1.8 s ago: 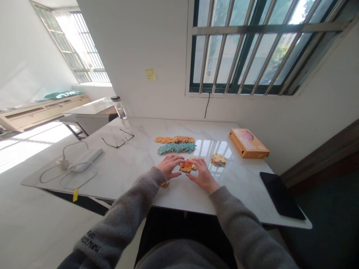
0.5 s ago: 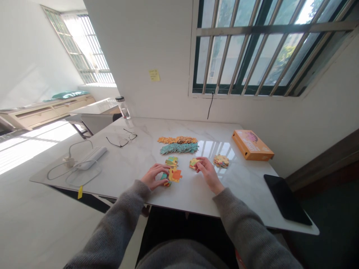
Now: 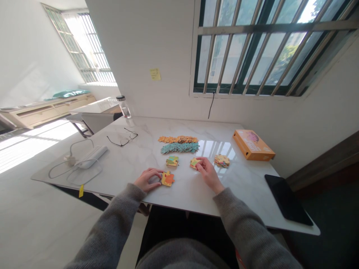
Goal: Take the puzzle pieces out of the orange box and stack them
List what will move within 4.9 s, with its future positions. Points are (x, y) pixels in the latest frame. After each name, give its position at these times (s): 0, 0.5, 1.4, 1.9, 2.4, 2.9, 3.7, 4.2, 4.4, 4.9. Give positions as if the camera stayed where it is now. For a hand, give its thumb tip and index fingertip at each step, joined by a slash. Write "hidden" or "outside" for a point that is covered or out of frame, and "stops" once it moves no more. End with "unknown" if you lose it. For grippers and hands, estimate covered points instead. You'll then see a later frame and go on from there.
yellow puzzle piece with green patch: (195, 163) (195, 163) (196, 163) (190, 166) (188, 169) (191, 174) (175, 157) (173, 158) stops
left hand: (160, 184)/(160, 180) (164, 187)/(173, 175) (171, 185)/(180, 173) (183, 176)/(187, 163) (184, 176)/(186, 167) (185, 177)/(191, 172) (170, 164)/(173, 157) (167, 164)/(170, 158) stops
right hand: (198, 164)/(196, 160) (198, 164)/(197, 160) (199, 168)/(199, 160) (195, 171)/(195, 160) (193, 174)/(191, 163) (194, 170)/(190, 164) (201, 162)/(199, 160) (202, 163)/(200, 160) (203, 163)/(200, 162) (199, 167)/(198, 163)

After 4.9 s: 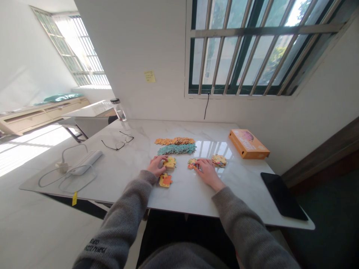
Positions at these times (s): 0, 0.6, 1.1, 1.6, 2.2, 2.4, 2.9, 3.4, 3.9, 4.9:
red and yellow patterned puzzle piece: (193, 164) (186, 164) (188, 164) (189, 170) (169, 158) (170, 159) (170, 160) (170, 161) hidden hidden
left hand: (163, 168)/(167, 162) (167, 162)/(168, 159) (181, 164)/(181, 163) (184, 174)/(185, 166) (163, 163)/(165, 159) (163, 164)/(164, 161) (163, 166)/(165, 163) (163, 166)/(165, 163) (178, 173)/(178, 163) (184, 178)/(186, 168)
right hand: (196, 168)/(195, 164) (190, 172)/(191, 161) (191, 173)/(193, 160) (192, 167)/(192, 163) (196, 165)/(194, 160) (197, 165)/(194, 161) (200, 165)/(197, 162) (196, 167)/(196, 160) (188, 174)/(189, 162) (192, 166)/(191, 163)

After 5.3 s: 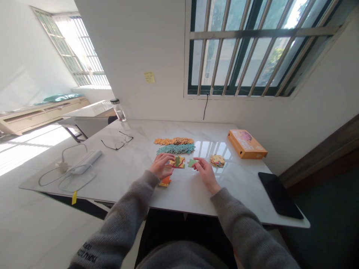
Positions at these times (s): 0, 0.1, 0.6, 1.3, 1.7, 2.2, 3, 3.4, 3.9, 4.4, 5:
green and orange striped puzzle piece: (178, 162) (171, 159) (169, 160) stops
green puzzle piece with cream edge: (192, 163) (192, 163) (192, 163) (195, 164) (197, 165) (190, 170) (164, 178) stops
left hand: (172, 168)/(174, 162) (166, 165)/(168, 159) (162, 165)/(164, 161) (162, 165)/(164, 158) (161, 163)/(162, 157) (187, 179)/(189, 167) (159, 184)/(160, 179) (158, 185)/(159, 180) (155, 177)/(156, 171) (166, 155)/(163, 145) (173, 154)/(171, 142)

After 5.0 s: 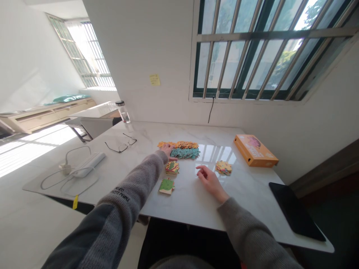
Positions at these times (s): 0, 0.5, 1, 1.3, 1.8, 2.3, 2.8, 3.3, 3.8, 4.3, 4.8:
green and orange striped puzzle piece: (172, 167) (172, 167) (172, 167) (172, 167) (172, 167) (170, 165) (160, 159) stops
green puzzle piece with cream edge: (167, 185) (167, 185) (167, 185) (167, 185) (167, 185) (167, 185) (167, 185) (167, 185) (167, 186) (158, 177) (156, 173)
stack of multicolored puzzle pieces: (172, 168) (172, 168) (172, 168) (172, 168) (172, 168) (170, 166) (160, 160) stops
small stack of puzzle edge pieces: (167, 187) (167, 187) (167, 187) (167, 187) (167, 187) (167, 187) (167, 187) (167, 187) (167, 188) (159, 178) (156, 174)
row of orange-backed puzzle pieces: (178, 145) (180, 144) (186, 144) stops
left hand: (176, 158)/(175, 145) (170, 148)/(169, 142) (179, 147)/(176, 140) (177, 150)/(175, 141) (165, 176)/(163, 164) (165, 174)/(164, 165) (156, 166)/(156, 160) (151, 169)/(152, 167) (157, 194)/(157, 186) (154, 182)/(152, 179) (152, 178)/(151, 172)
right hand: (199, 173)/(196, 170) (200, 166)/(196, 162) (201, 166)/(197, 162) (198, 168)/(196, 163) (181, 176)/(181, 169) (174, 174)/(177, 169) (162, 166)/(166, 162) (176, 172)/(174, 170) (174, 193)/(175, 188) (164, 180)/(165, 178) (168, 179)/(166, 170)

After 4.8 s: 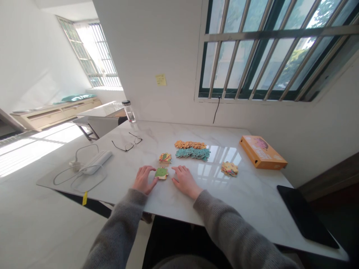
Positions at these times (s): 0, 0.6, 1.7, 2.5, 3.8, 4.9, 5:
bunch of teal-backed puzzle pieces: (192, 153) (192, 153) (196, 153) (202, 157) (200, 159) (199, 158) (202, 161)
left hand: (158, 177)/(157, 171) (197, 174)/(199, 168) (192, 160)/(188, 149) (200, 163)/(199, 153) (195, 161)/(198, 154) (200, 163)/(199, 154) (202, 167)/(201, 156)
right hand: (174, 178)/(172, 170) (206, 178)/(204, 170) (208, 161)/(209, 152) (210, 161)/(208, 160) (206, 163)/(201, 155) (209, 162)/(208, 150) (210, 164)/(209, 153)

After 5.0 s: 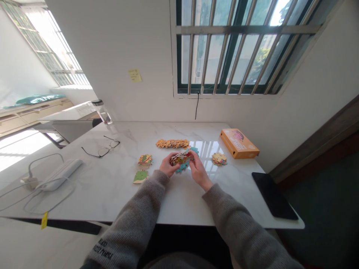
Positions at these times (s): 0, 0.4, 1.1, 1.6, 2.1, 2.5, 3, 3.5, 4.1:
bunch of teal-backed puzzle pieces: (181, 158) (184, 168) (188, 174) (190, 180) stops
lime green and white puzzle piece: hidden hidden hidden (190, 178) (191, 176) (190, 174) (190, 171) (193, 167) (180, 168)
left hand: (182, 164)/(181, 154) (187, 175)/(184, 160) (190, 182)/(188, 162) (192, 190)/(193, 168) (190, 187)/(192, 171) (190, 186)/(190, 167) (185, 170)/(187, 166) (190, 178)/(189, 167) (174, 174)/(171, 174)
right hand: (190, 161)/(188, 150) (191, 174)/(187, 159) (192, 177)/(188, 165) (193, 174)/(190, 171) (196, 183)/(193, 176) (196, 182)/(194, 172) (193, 178)/(193, 165) (195, 171)/(198, 172) (206, 168)/(204, 167)

